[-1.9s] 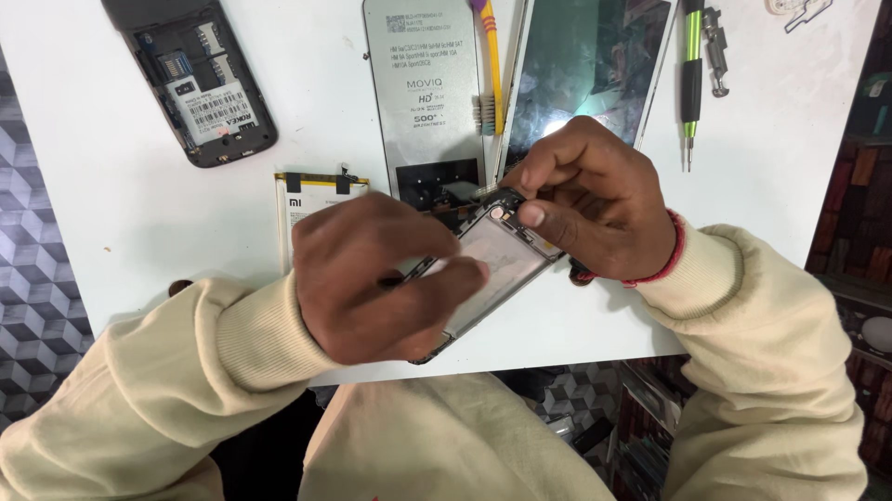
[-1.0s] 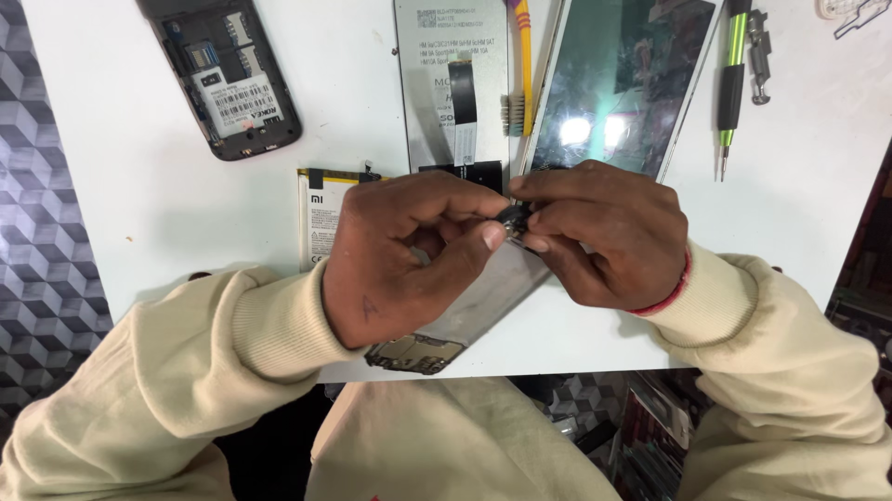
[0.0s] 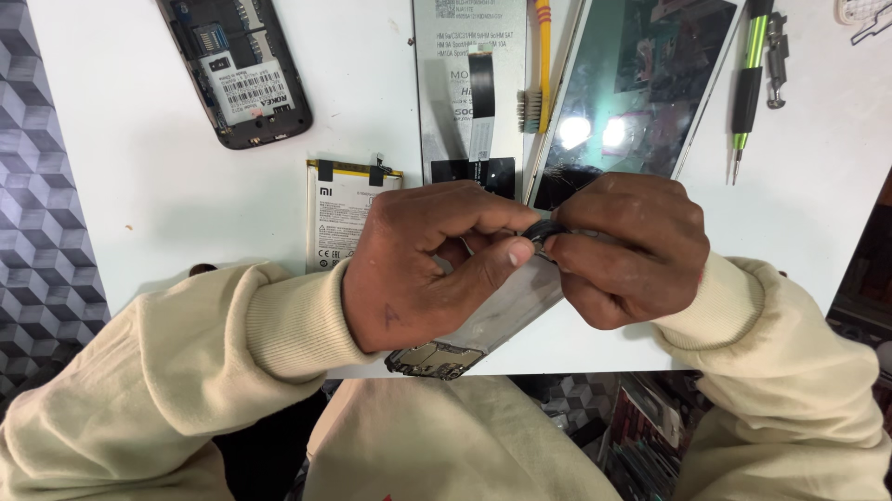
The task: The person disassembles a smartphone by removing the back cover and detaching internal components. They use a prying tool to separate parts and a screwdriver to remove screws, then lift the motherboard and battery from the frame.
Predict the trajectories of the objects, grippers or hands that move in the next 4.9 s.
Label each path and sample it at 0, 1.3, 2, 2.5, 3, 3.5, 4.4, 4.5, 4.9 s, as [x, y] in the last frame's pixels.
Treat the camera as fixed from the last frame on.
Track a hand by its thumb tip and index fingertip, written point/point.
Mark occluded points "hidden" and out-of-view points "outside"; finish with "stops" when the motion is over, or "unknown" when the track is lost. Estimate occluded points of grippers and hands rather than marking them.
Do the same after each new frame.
opened smartphone frame with circuit boards: [491, 299] [485, 311] [493, 301] [517, 290] [520, 288] stops
left hand: [525, 250]/[529, 226] [516, 262]/[520, 243] [501, 246]/[501, 237] [501, 245]/[515, 225] [483, 251]/[513, 217] [496, 261]/[525, 192] [487, 281]/[542, 172] [484, 280]/[546, 173] [474, 269]/[545, 173]
right hand: [565, 236]/[554, 238] [545, 249]/[550, 251] [544, 278]/[566, 235] [569, 230]/[587, 208] [567, 228]/[582, 208] stops

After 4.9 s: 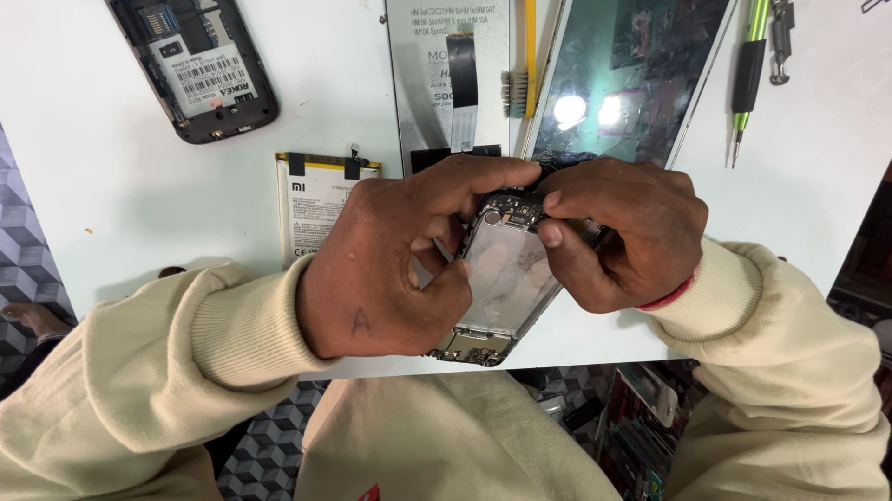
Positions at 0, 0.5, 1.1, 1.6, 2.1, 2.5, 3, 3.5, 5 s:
opened smartphone frame with circuit boards: [499, 281] [495, 282] [493, 289] [491, 302] [503, 297] [504, 300] [478, 308] [457, 313] [452, 312]
green and black screwdriver: [750, 61] [750, 61] [750, 61] [750, 61] [750, 61] [749, 59] [658, 284] [551, 307] [555, 310]
left hand: [445, 265]/[517, 162] [443, 261]/[516, 174] [462, 252]/[521, 196] [460, 266]/[519, 217] [454, 252]/[510, 206] [451, 247]/[499, 201] [436, 248]/[478, 205] [435, 254]/[475, 211] [431, 253]/[474, 211]
right hand: [543, 214]/[562, 193] [544, 216]/[559, 198] [538, 226]/[557, 206] [540, 234]/[545, 233] [761, 75]/[775, 66] [739, 81]/[786, 14] [623, 295]/[656, 255] [528, 319]/[547, 290] [530, 325]/[551, 289]

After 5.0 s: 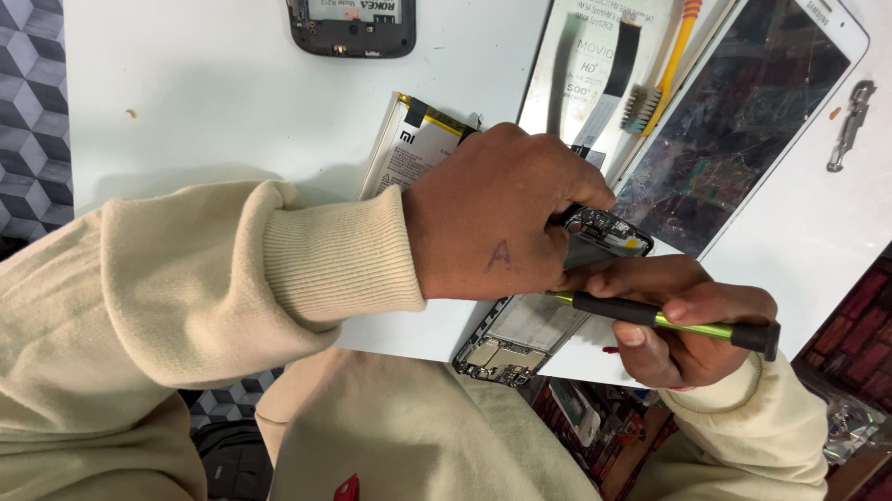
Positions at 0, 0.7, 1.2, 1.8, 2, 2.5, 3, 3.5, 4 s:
green and black screwdriver: [661, 319] [673, 316] [634, 334] [590, 356] [588, 357] [588, 361] [582, 363] stops
left hand: [546, 233]/[598, 202] [547, 245]/[596, 206] [541, 240]/[595, 204] [528, 241]/[586, 205] stops
right hand: [625, 328]/[674, 297] [638, 327]/[688, 297] [604, 350]/[647, 316] [571, 367]/[596, 344] [566, 372]/[594, 344] [571, 375]/[597, 348] [563, 377]/[585, 350] stops

